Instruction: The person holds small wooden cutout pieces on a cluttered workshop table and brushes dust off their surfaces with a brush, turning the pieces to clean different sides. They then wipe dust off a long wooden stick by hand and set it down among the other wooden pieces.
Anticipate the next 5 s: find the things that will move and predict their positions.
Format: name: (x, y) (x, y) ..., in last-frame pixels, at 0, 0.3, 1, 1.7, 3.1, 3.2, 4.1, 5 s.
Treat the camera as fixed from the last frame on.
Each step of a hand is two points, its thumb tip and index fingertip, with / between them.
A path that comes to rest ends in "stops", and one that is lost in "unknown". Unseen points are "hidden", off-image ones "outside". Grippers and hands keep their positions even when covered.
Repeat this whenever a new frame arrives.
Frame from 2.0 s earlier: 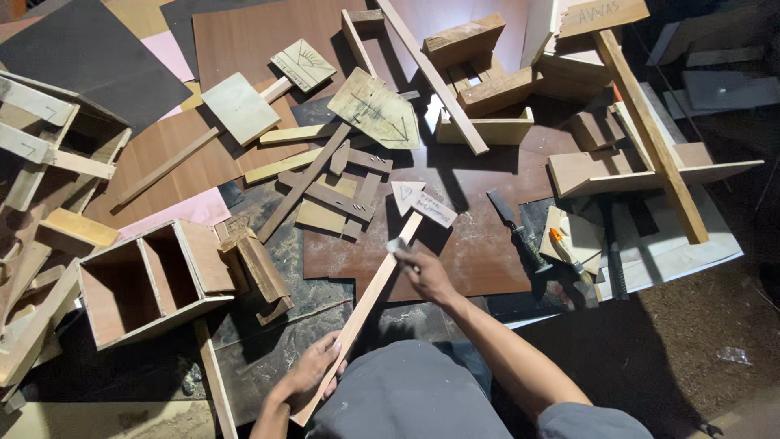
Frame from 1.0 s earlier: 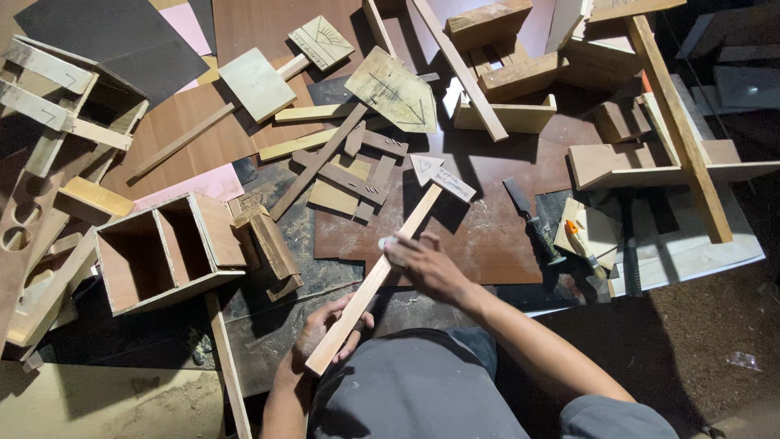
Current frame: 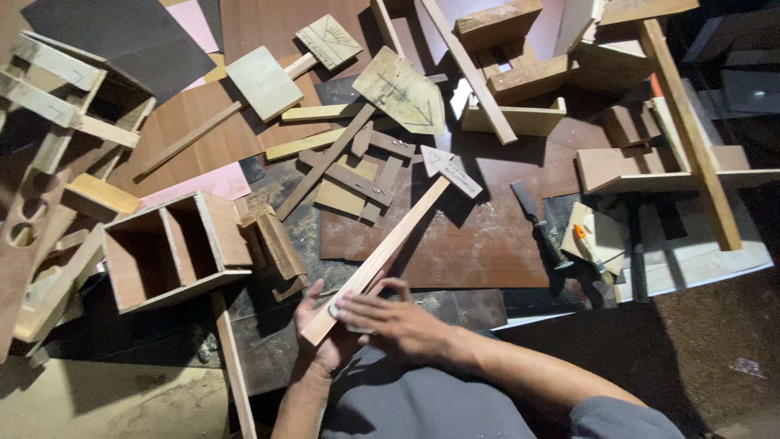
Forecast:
wooden arrow sign on a long pale stick: (384, 254) (387, 248) (393, 253) (413, 225) (397, 239) (395, 243) (384, 253) (376, 252)
small folded piece of sandpaper: (341, 307) (383, 241) (312, 346) (363, 286) (380, 249) (400, 224) (398, 213) (380, 240)
left hand: (315, 281)/(371, 276) (329, 278)/(371, 269) (338, 291)/(327, 302) (340, 280)/(376, 272) (344, 298)/(353, 282) (343, 305)/(352, 288) (326, 322)/(336, 304) (306, 319)/(318, 301)
right hand: (374, 332)/(350, 312) (394, 273)/(379, 256) (369, 356)/(330, 349) (405, 301)/(373, 288) (405, 268)/(389, 252) (409, 247)/(396, 232) (412, 228)/(394, 219) (399, 248)/(388, 236)

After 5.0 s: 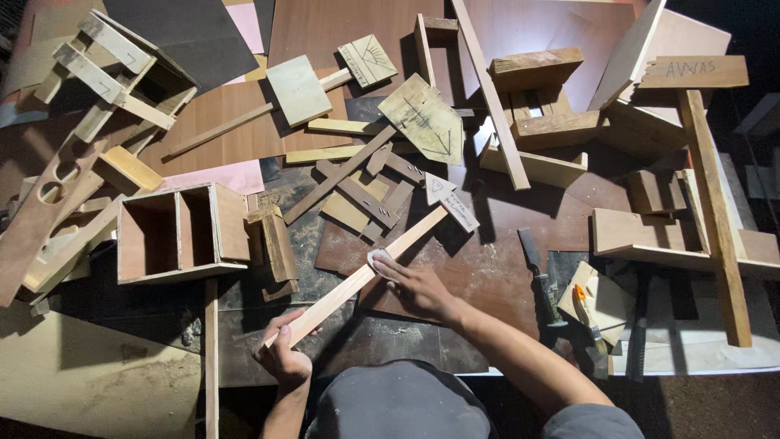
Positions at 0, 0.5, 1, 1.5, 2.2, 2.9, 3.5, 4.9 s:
small folded piece of sandpaper: (378, 260) (368, 266) (375, 244) (416, 217) (365, 261) (377, 248) (397, 227) (396, 220)
right hand: (395, 271)/(387, 258) (399, 276)/(376, 267) (391, 258)/(384, 253) (421, 234)/(414, 224) (391, 278)/(377, 259) (401, 264)/(385, 250) (412, 248)/(397, 237) (408, 236)/(398, 224)

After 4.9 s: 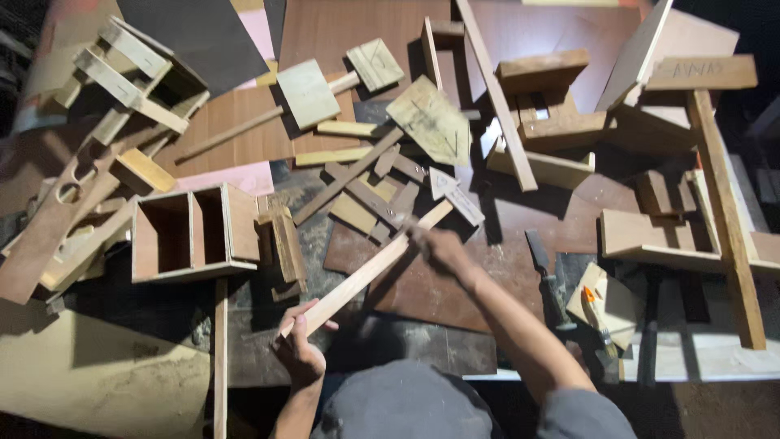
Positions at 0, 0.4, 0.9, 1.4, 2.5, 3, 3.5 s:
small folded piece of sandpaper: (403, 222) (434, 211) (401, 224) (365, 268) (395, 227) (438, 205) (354, 278)
left hand: (299, 317)/(316, 304) (303, 314)/(319, 302) (301, 312)/(318, 300) (304, 309)/(322, 297) (319, 305)/(335, 294) (325, 308)/(339, 294) (301, 310)/(335, 284)
right hand: (416, 238)/(406, 226) (434, 230)/(424, 217) (419, 247)/(406, 232) (391, 283)/(375, 271) (411, 251)/(397, 236) (442, 225)/(434, 210) (390, 297)/(370, 279)

